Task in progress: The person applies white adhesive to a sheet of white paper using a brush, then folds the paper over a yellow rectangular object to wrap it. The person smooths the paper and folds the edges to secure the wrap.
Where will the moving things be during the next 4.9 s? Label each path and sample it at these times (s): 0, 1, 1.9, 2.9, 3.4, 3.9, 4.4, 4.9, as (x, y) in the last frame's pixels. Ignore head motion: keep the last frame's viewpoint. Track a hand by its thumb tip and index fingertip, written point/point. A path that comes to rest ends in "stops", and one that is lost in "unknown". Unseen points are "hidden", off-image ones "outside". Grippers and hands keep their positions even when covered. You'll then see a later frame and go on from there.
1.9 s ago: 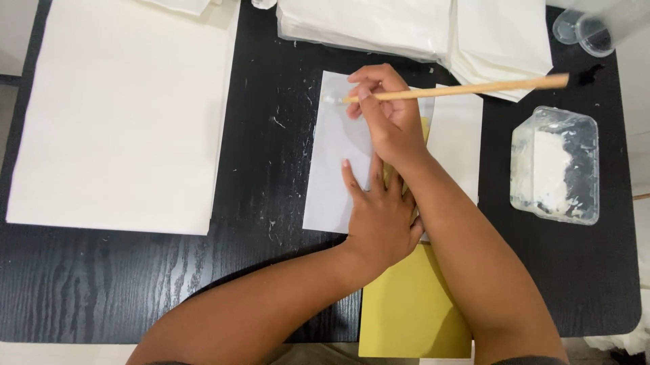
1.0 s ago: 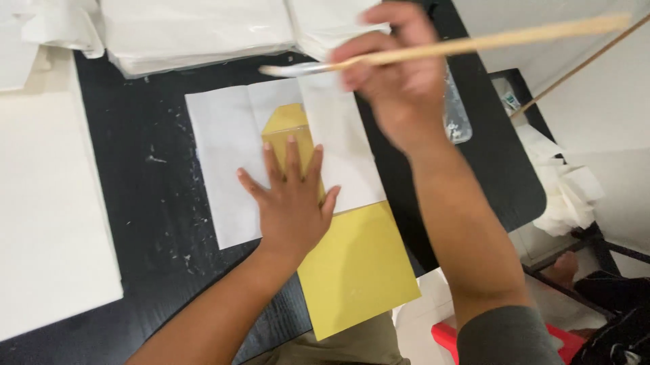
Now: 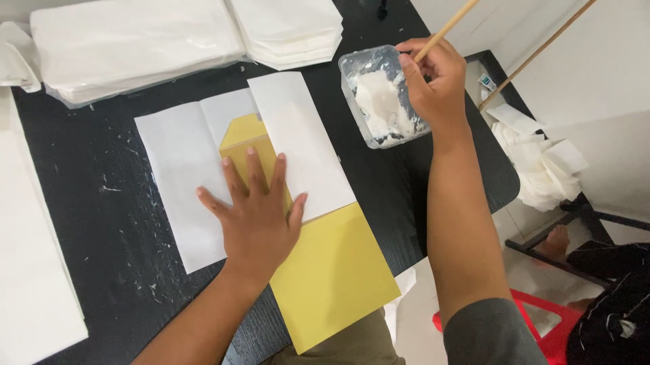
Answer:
wooden glue brush: (439, 36) (443, 32) (446, 32) (453, 32) (456, 30) (473, 29) (466, 28) (488, 28)
right hand: (402, 54)/(396, 51) (400, 57)/(389, 55) (403, 53)/(395, 50) (408, 52)/(400, 49) (410, 51)/(403, 49) (426, 40)/(421, 39) (413, 49)/(409, 48) (444, 33)/(441, 31)

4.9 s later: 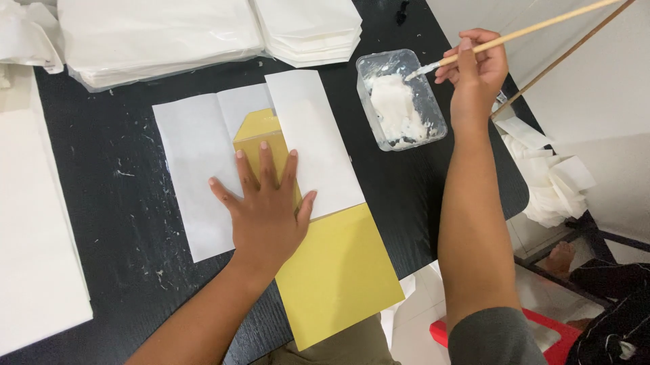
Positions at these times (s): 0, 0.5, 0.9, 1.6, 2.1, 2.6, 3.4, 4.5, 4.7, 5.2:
wooden glue brush: (510, 38) (511, 41) (501, 41) (490, 44) (524, 43) (180, 40) (188, 51) (186, 54) (193, 41) (198, 37)
right hand: (466, 40)/(462, 38) (459, 57)/(454, 42) (451, 55)/(444, 45) (452, 58)/(446, 44) (469, 42)/(471, 34) (187, 25)/(193, 44) (164, 69)/(174, 71) (162, 79)/(170, 80) (158, 70)/(166, 73) (158, 63)/(168, 66)

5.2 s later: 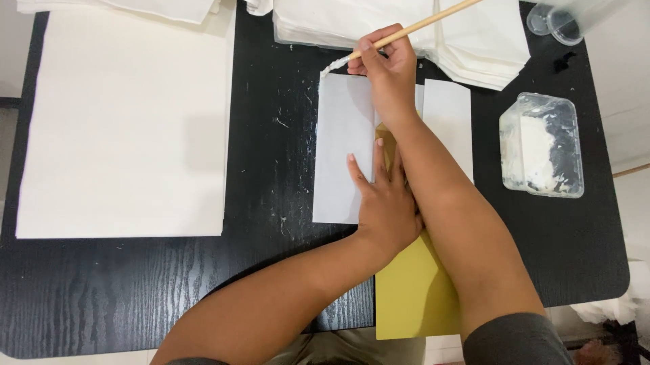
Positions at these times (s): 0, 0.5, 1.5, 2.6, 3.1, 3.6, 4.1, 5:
wooden glue brush: (408, 29) (396, 37) (378, 45) (420, 33) (505, 6) (565, 141) (603, 167) (577, 160)
right hand: (362, 40)/(365, 45) (362, 44)/(367, 41) (357, 56)/(358, 50) (349, 50)/(349, 48) outside (603, 123)/(643, 67) (598, 150)/(589, 127) (548, 123)/(547, 99)

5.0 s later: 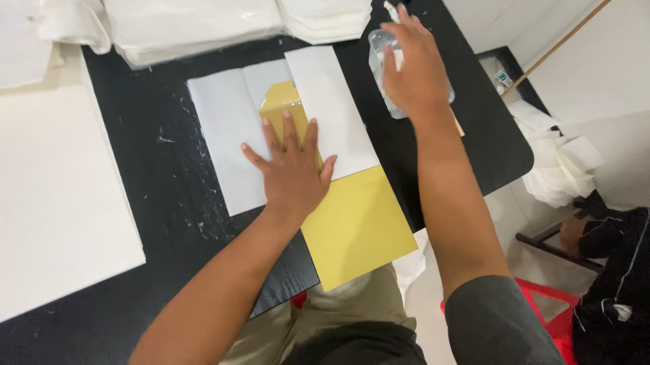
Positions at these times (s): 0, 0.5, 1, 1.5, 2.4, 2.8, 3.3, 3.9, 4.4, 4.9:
white wrapping paper sheet: (281, 127) (281, 127) (281, 127) (282, 126) (290, 124) (297, 121) (309, 114) stops
left hand: (334, 157)/(313, 119) (333, 154)/(312, 117) (281, 120)/(270, 120) (240, 63)/(221, 70) (240, 182)/(256, 160) (300, 183)/(293, 186) (299, 177)/(280, 163) (307, 174)/(284, 139) (329, 177)/(309, 140) (347, 195)/(330, 157)
right hand: (389, 47)/(380, 28) (312, 105)/(300, 78) (308, 107)/(298, 81) (304, 111)/(298, 80) (305, 108)/(297, 79) (309, 104)/(298, 74) (312, 108)/(304, 67) (323, 107)/(309, 62) (317, 102)/(311, 61) (332, 91)/(324, 56)

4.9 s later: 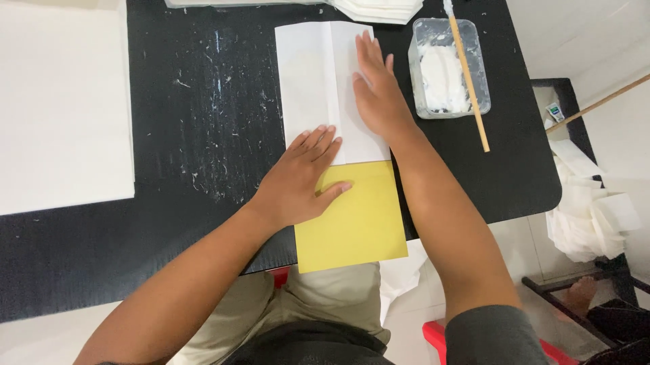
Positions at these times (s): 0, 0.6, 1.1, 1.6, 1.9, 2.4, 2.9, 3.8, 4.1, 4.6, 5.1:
white wrapping paper sheet: (332, 93) (333, 95) (331, 98) (331, 94) (332, 94) (331, 85) (332, 86) (291, 100) (296, 102) stops
yellow rectangular template: (343, 167) (343, 167) (343, 167) (343, 167) (341, 168) (329, 158) (330, 161) (307, 172) stops
left hand: (347, 185)/(340, 141) (338, 122)/(335, 88) (337, 52)/(333, 25) (344, 191)/(345, 150) (343, 179)/(344, 142) (344, 73)/(344, 40) (347, 135)/(348, 91) (309, 196)/(308, 161) (315, 116)/(308, 73) (317, 190)/(322, 147) (313, 83)/(306, 43)
right hand: (361, 75)/(361, 36) (358, 81)/(357, 46) (359, 80)/(357, 46) (359, 80)/(357, 46) (359, 79)/(357, 45) (360, 80)/(358, 46) (354, 85)/(353, 52) (318, 49)/(304, 41) (325, 48)/(314, 48) (332, 44)/(319, 51) (327, 47)/(314, 52)

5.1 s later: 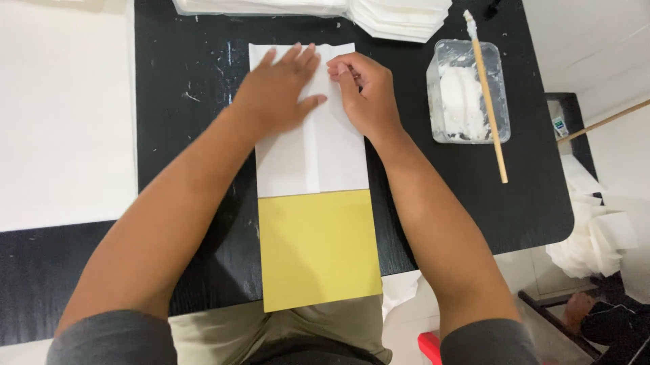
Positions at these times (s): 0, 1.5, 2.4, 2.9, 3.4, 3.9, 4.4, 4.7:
left hand: (324, 99)/(318, 56) (287, 89)/(271, 72) (288, 88)/(272, 71) (287, 88)/(275, 64) (286, 86)/(280, 55) (287, 92)/(300, 71) (289, 112)/(298, 65) (299, 102)/(308, 75)
right hand: (342, 66)/(327, 70) (328, 86)/(341, 73) (326, 88)/(344, 77) (326, 85)/(341, 76) (327, 86)/(344, 73) (339, 93)/(327, 73) (331, 114)/(327, 64) (342, 99)/(346, 50)

